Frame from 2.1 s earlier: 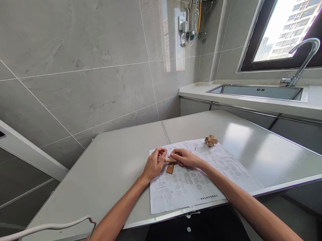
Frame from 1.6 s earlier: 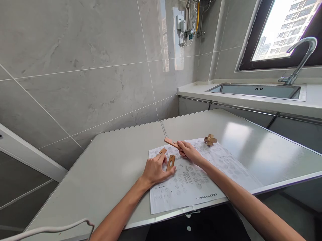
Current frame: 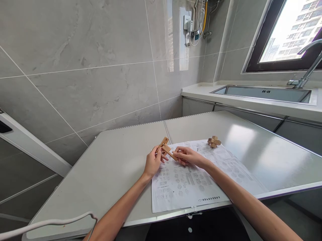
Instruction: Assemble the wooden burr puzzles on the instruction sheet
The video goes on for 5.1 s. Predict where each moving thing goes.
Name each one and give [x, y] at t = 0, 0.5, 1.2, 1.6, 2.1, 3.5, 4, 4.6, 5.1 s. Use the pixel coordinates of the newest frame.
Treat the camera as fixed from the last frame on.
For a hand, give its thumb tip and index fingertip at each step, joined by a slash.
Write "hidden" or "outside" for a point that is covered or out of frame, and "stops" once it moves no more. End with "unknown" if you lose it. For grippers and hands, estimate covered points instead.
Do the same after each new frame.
slotted wooden puzzle piece: [163, 144] [163, 145] [164, 146] [164, 147] [166, 147] [168, 150] [168, 150] [171, 151] [171, 150]
left hand: [162, 148]/[165, 147] [163, 150]/[166, 145] [163, 151]/[166, 145] [163, 152]/[167, 146] [165, 154]/[166, 144] [166, 155]/[168, 146] stops
right hand: [174, 153]/[178, 158] [174, 153]/[179, 157] [175, 153]/[179, 158] [175, 153]/[179, 158] [175, 153]/[179, 157] [175, 153]/[171, 156] [175, 153]/[172, 157] [175, 153]/[173, 158] [174, 154]/[171, 157]

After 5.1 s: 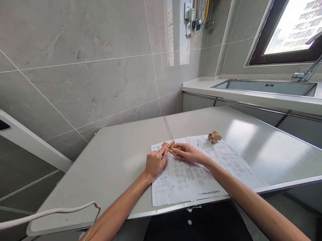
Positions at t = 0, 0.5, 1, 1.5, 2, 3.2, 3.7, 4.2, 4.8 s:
slotted wooden puzzle piece: [170, 146] [170, 145] [171, 145] [171, 144] [171, 145] [163, 143] [164, 143] [167, 145] [168, 146]
notched wooden puzzle piece: [165, 145] [165, 145] [165, 144] [165, 144] [165, 145] [161, 148] [162, 151] [169, 154] [167, 150]
left hand: [167, 151]/[168, 144] [166, 151]/[168, 144] [167, 151]/[168, 143] [167, 151]/[169, 143] [167, 151]/[168, 143] [160, 141]/[163, 145] [160, 142]/[164, 145] [163, 144]/[166, 146] [164, 145]/[168, 146]
right hand: [174, 149]/[170, 152] [173, 150]/[169, 151] [174, 149]/[170, 150] [174, 149]/[170, 150] [174, 149]/[170, 150] [175, 147]/[171, 147] [176, 148]/[175, 146] [171, 164]/[169, 146] [177, 141]/[179, 137]

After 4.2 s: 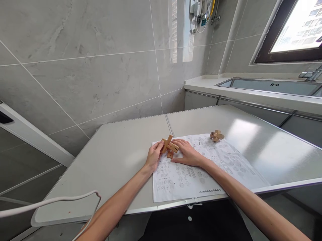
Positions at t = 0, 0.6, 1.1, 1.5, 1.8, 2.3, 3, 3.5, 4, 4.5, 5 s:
slotted wooden puzzle piece: [168, 142] [169, 143] [171, 144] [171, 145] [170, 148] [170, 150] [171, 149] [170, 148] [168, 149] [170, 146] [180, 132]
notched wooden puzzle piece: [170, 151] [168, 148] [170, 149] [172, 147] [171, 154] [171, 154] [172, 153] [171, 150] [169, 151] [169, 148] [180, 133]
flat wooden puzzle piece: [172, 147] [173, 148] [174, 151] [174, 150] [173, 148] [173, 151] [174, 151] [173, 148] [170, 153] [171, 149] [181, 135]
left hand: [164, 141]/[168, 144] [165, 142]/[169, 143] [168, 143]/[170, 144] [168, 144]/[170, 144] [168, 144]/[169, 144] [169, 144]/[172, 143] [169, 144]/[171, 145] [166, 141]/[169, 144] [166, 141]/[168, 143] [165, 141]/[167, 141] [160, 140]/[160, 143]
right hand: [172, 161]/[170, 143] [179, 139]/[181, 135] [178, 140]/[174, 136] [175, 146]/[171, 142] [174, 153]/[171, 143] [171, 160]/[168, 144] [173, 159]/[169, 145] [172, 153]/[169, 143] [174, 149]/[172, 146] [171, 154]/[175, 158] [183, 135]/[184, 140]

